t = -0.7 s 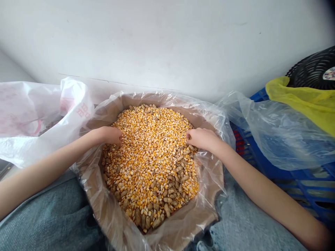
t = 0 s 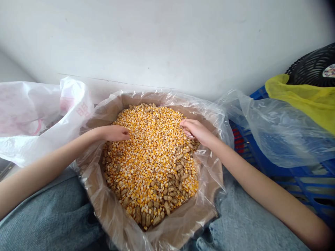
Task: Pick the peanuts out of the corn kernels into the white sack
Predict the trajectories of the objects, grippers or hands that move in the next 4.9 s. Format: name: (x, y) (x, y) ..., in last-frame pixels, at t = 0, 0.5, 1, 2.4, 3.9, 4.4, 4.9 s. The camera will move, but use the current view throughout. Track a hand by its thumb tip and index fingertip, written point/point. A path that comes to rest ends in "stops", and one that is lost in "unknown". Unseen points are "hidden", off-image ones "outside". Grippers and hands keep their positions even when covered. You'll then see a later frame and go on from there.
handful of peanuts in shells: (187, 130) (190, 133) hidden (195, 129) (188, 137) (197, 126) hidden
handful of peanuts in shells: hidden (125, 131) hidden (126, 127) hidden (125, 129) (128, 141)
left hand: (130, 137)/(125, 141) (138, 126)/(135, 131) (125, 150)/(117, 150) (133, 122)/(130, 125) (126, 165)/(122, 164) (134, 121)/(133, 125) (142, 139)/(134, 146)
right hand: (182, 125)/(183, 129) (183, 121)/(185, 127) (176, 131)/(183, 137) (188, 117)/(191, 126) (178, 131)/(181, 136) (192, 112)/(194, 123) (175, 152)/(178, 152)

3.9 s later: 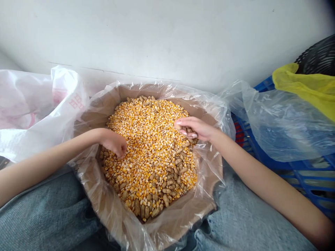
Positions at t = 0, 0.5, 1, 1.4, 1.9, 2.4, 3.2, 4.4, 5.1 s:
handful of peanuts in shells: (188, 130) (199, 119) hidden hidden hidden (186, 133) (185, 132) (186, 134) (190, 123)
handful of peanuts in shells: hidden (122, 122) (126, 135) (132, 138) (139, 141) (146, 144) hidden hidden hidden
left hand: (124, 160)/(120, 159) (132, 114)/(131, 118) (141, 133)/(132, 140) (148, 161)/(150, 161) (151, 163)/(152, 164) (157, 139)/(152, 145) (159, 139)/(154, 145) (149, 136)/(147, 136) (149, 137)/(145, 144)
right hand: (178, 124)/(181, 129) (194, 104)/(195, 116) (175, 147)/(177, 146) (173, 145)/(175, 144) (172, 145)/(174, 145) (172, 126)/(175, 131) (173, 125)/(179, 129) (173, 127)/(177, 131) (184, 113)/(185, 121)

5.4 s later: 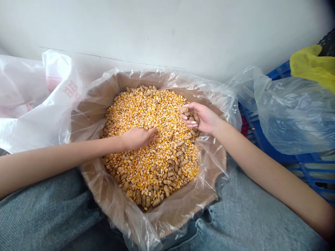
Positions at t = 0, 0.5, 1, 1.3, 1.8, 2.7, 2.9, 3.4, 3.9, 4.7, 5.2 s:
handful of peanuts in shells: (191, 115) (200, 106) (197, 112) (198, 111) (197, 110) (197, 112) (197, 111) (198, 111) (199, 110) (214, 106) (203, 109)
handful of peanuts in shells: hidden (141, 133) hidden hidden hidden hidden (153, 146) (144, 133) stops
left hand: (154, 139)/(152, 135) (152, 131)/(151, 133) (157, 134)/(153, 140) (155, 151)/(158, 148) (151, 151)/(155, 154) (154, 164)/(150, 163) (159, 152)/(157, 155) (154, 126)/(150, 131) (153, 127)/(155, 130) (156, 130)/(157, 134) (157, 131)/(157, 135)
right hand: (185, 108)/(187, 112) (198, 97)/(196, 102) (191, 97)/(196, 106) (193, 96)/(192, 105) (193, 95)/(191, 106) (199, 89)/(187, 102) (199, 89)/(187, 102) (199, 91)/(185, 104) (199, 91)/(187, 104) (200, 97)/(188, 119) (205, 92)/(188, 109)

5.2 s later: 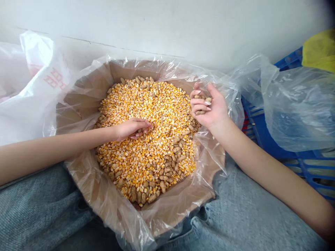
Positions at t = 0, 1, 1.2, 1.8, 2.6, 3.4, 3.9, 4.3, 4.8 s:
handful of peanuts in shells: (203, 102) (179, 124) (174, 129) (190, 106) hidden (173, 121) (183, 112) (184, 107) (184, 108)
left hand: (152, 126)/(152, 130) (153, 149)/(153, 151) (152, 146)/(153, 147) (152, 146)/(152, 147) (153, 151)/(158, 147) (154, 149)/(152, 149) (158, 153)/(156, 152) (152, 124)/(147, 130) (151, 116)/(154, 130)
right hand: (205, 83)/(186, 102) (173, 145)/(174, 143) (167, 138)/(167, 141) (182, 91)/(172, 111) (167, 138)/(171, 135) (164, 129)/(165, 129) (173, 104)/(175, 110) (179, 95)/(176, 105) (177, 95)/(169, 109)

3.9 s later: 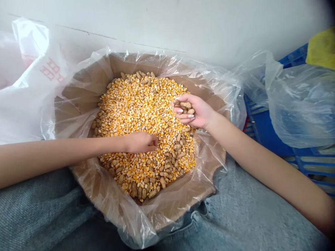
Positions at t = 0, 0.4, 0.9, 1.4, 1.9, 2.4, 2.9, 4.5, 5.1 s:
handful of peanuts in shells: (185, 108) (187, 103) (187, 104) (188, 102) (183, 115) (170, 131) (168, 131) (198, 91) (194, 96)
handful of peanuts in shells: hidden (146, 123) (143, 123) (139, 120) (140, 126) (141, 132) (142, 125) (141, 127) (124, 90)
left hand: (159, 149)/(157, 148) (154, 120)/(149, 126) (153, 112)/(156, 126) (150, 110)/(151, 121) (148, 142)/(152, 141) (155, 123)/(151, 133) (150, 118)/(155, 122) (153, 119)/(151, 126) (131, 71)/(123, 86)
right hand: (176, 100)/(178, 106) (183, 90)/(178, 100) (180, 91)/(171, 105) (185, 87)/(174, 100) (172, 106)/(170, 113) (169, 134)/(165, 134) (167, 136)/(163, 132) (206, 75)/(187, 93) (195, 79)/(185, 87)

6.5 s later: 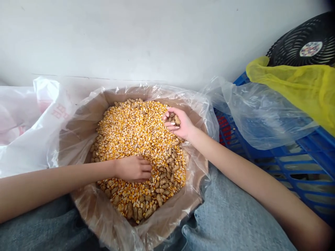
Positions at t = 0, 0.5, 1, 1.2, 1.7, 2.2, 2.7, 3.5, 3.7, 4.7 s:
handful of peanuts in shells: (174, 119) (152, 124) hidden hidden hidden hidden hidden hidden hidden hidden
small bunch of peanuts in shells: hidden hidden hidden hidden hidden hidden hidden (100, 136) (96, 136) (96, 128)
left hand: (147, 178)/(150, 175) (147, 186)/(148, 180) unknown
right hand: (167, 110)/(169, 115) (144, 118)/(148, 120) (22, 92)/(27, 100) (134, 116)/(135, 123) (174, 127)/(174, 127) (175, 139)/(175, 138) (171, 135)/(172, 139) (169, 144)/(169, 145) (164, 141)/(166, 144) (158, 142)/(171, 145)

